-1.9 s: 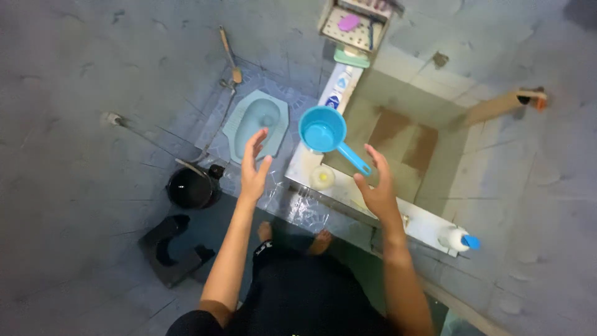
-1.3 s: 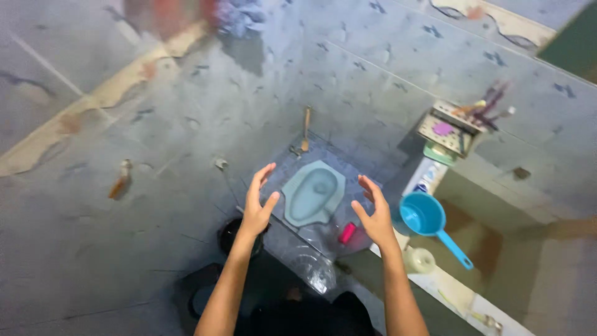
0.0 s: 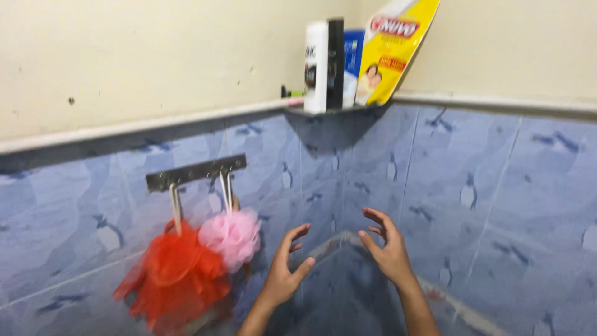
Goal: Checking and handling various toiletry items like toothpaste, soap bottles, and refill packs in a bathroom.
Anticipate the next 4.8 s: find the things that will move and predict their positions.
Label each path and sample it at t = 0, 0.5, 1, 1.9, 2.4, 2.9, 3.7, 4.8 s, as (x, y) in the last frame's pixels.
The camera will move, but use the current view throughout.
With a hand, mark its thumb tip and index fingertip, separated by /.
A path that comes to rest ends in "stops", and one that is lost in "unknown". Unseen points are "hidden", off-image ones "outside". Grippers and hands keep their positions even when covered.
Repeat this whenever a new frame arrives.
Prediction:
yellow and white Nuvo refill pouch: (392, 49) (392, 49) (393, 48) (400, 49) (429, 39) (415, 181) outside hidden
left hand: (314, 259)/(304, 227) (315, 193)/(305, 168) (317, 193)/(306, 170) (321, 199)/(308, 172) (325, 205)/(313, 177) (361, 239)/(350, 205) outside outside
right hand: (361, 232)/(366, 209) (369, 117)/(380, 99) (386, 88)/(395, 69) (403, 66)/(406, 62) (445, 50)/(442, 44) (441, 199)/(438, 194) outside unknown

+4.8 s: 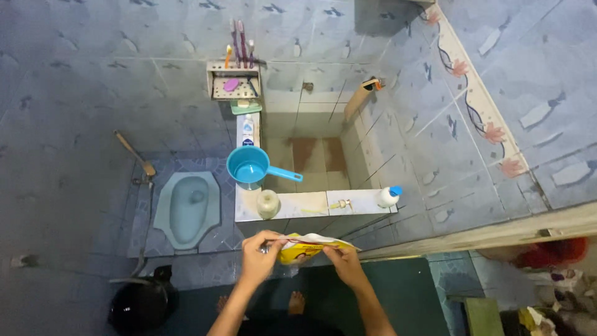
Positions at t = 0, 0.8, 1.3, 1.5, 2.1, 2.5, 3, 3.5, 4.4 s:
yellow and white Nuvo refill pouch: (306, 247) (314, 223) (320, 220) (318, 219) (303, 215) (303, 215) (296, 216) stops
translucent open soap bottle: (268, 203) (268, 203) (271, 193) (261, 192) (260, 191) (262, 185) stops
left hand: (283, 239)/(282, 237) (267, 218)/(254, 191) (279, 198)/(264, 180) (271, 197)/(255, 180) (272, 200)/(253, 183) (256, 206)/(242, 182) (258, 201)/(254, 194) (277, 220)/(278, 208) (278, 218)/(279, 213)
right hand: (325, 249)/(320, 244) (331, 221)/(327, 219) (333, 222)/(330, 219) (331, 219)/(329, 217) (318, 212)/(314, 213) (318, 212)/(314, 212) (313, 212)/(308, 210) stops

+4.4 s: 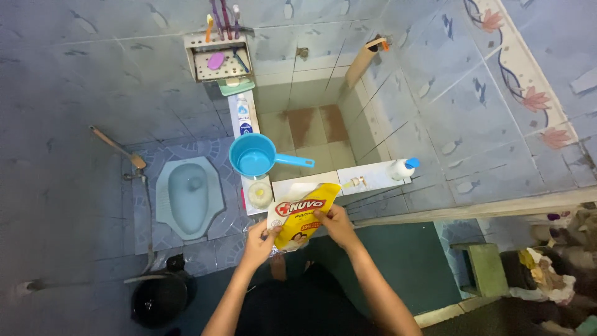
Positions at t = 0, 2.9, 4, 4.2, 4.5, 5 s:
yellow and white Nuvo refill pouch: (299, 217) (408, 162) (271, 138) (265, 138) (258, 135) (264, 133)
orange faucet handle: (384, 46) (384, 46) (384, 46) (384, 46) (364, 35) (354, 40)
left hand: (279, 226)/(281, 220) (376, 176)/(375, 168) (255, 159)/(256, 160) (250, 162)/(251, 162) (247, 158)/(245, 158) (252, 156)/(250, 154)
right hand: (316, 211)/(310, 207) outside (365, 104)/(359, 100) (369, 67)/(365, 67) (366, 45)/(365, 43) (360, 46)/(361, 46)

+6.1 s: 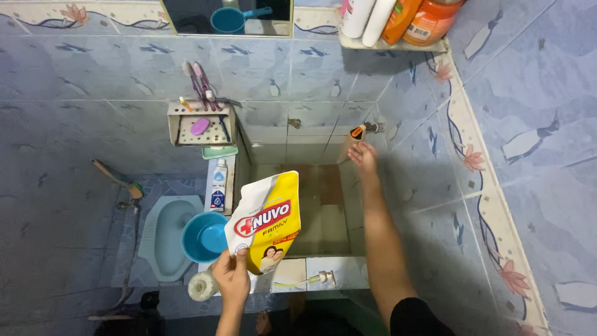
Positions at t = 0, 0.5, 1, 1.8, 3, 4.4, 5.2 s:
yellow and white Nuvo refill pouch: (267, 225) (268, 226) (268, 228) (266, 229) (246, 270) (281, 264) (279, 258)
left hand: (243, 250)/(244, 244) (245, 250)/(245, 243) (245, 252)/(245, 246) (244, 254)/(245, 249) (222, 257)/(226, 251) (263, 294)/(257, 261) (259, 292)/(263, 274)
right hand: (359, 143)/(360, 141) (357, 143)/(358, 135) (354, 144)/(355, 134) (345, 151)/(344, 144) (269, 268)/(270, 255) (287, 288)/(290, 273) (283, 289)/(284, 281)

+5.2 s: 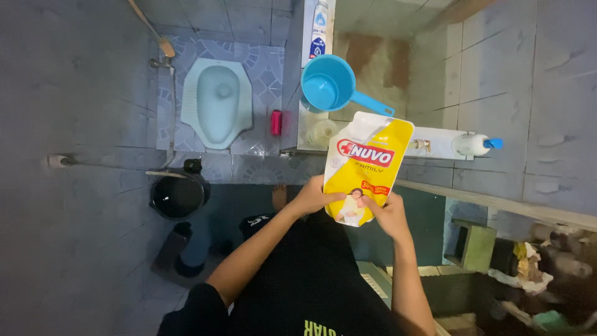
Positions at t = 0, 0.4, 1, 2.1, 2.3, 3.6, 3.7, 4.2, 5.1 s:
yellow and white Nuvo refill pouch: (365, 169) (359, 178) (361, 185) (358, 177) (358, 178) (360, 177) (360, 178) (362, 174) (372, 175)
left hand: (343, 197)/(345, 183) (342, 199)/(344, 190) (345, 197)/(350, 187) (345, 187)/(347, 178) (345, 186)/(347, 179) (351, 180)/(353, 171) (350, 179)/(353, 170) (349, 177)/(354, 170) (356, 175)/(360, 168)
right hand: (364, 199)/(364, 193) (364, 196)/(367, 186) (367, 197)/(369, 188) (365, 185)/(365, 179) (365, 183)/(365, 178) (365, 186)/(366, 177) (365, 186)/(367, 177) (372, 208)/(376, 189) (388, 204)/(389, 196)

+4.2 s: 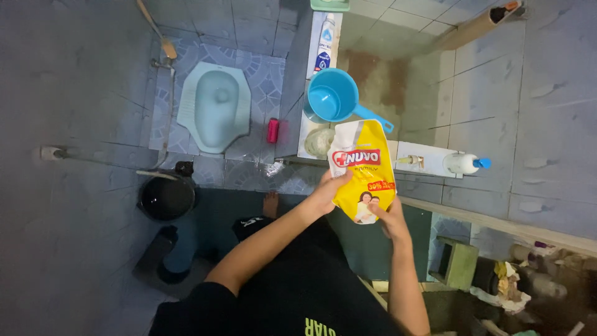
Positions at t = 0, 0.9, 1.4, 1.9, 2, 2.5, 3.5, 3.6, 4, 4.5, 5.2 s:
left hand: (350, 172)/(354, 165) (356, 170)/(361, 163) (353, 166)/(360, 162) (353, 166)/(361, 162) (352, 165)/(360, 162) (352, 163)/(358, 159) (347, 161)/(356, 158) (347, 161)/(356, 158) (347, 160)/(356, 157) (351, 162)/(356, 157) (347, 157)/(355, 155)
right hand: (371, 203)/(375, 185) (388, 200)/(388, 192) (388, 197)/(389, 190) (390, 200)/(391, 193) (390, 200)/(390, 193) (389, 198)/(389, 190) stops

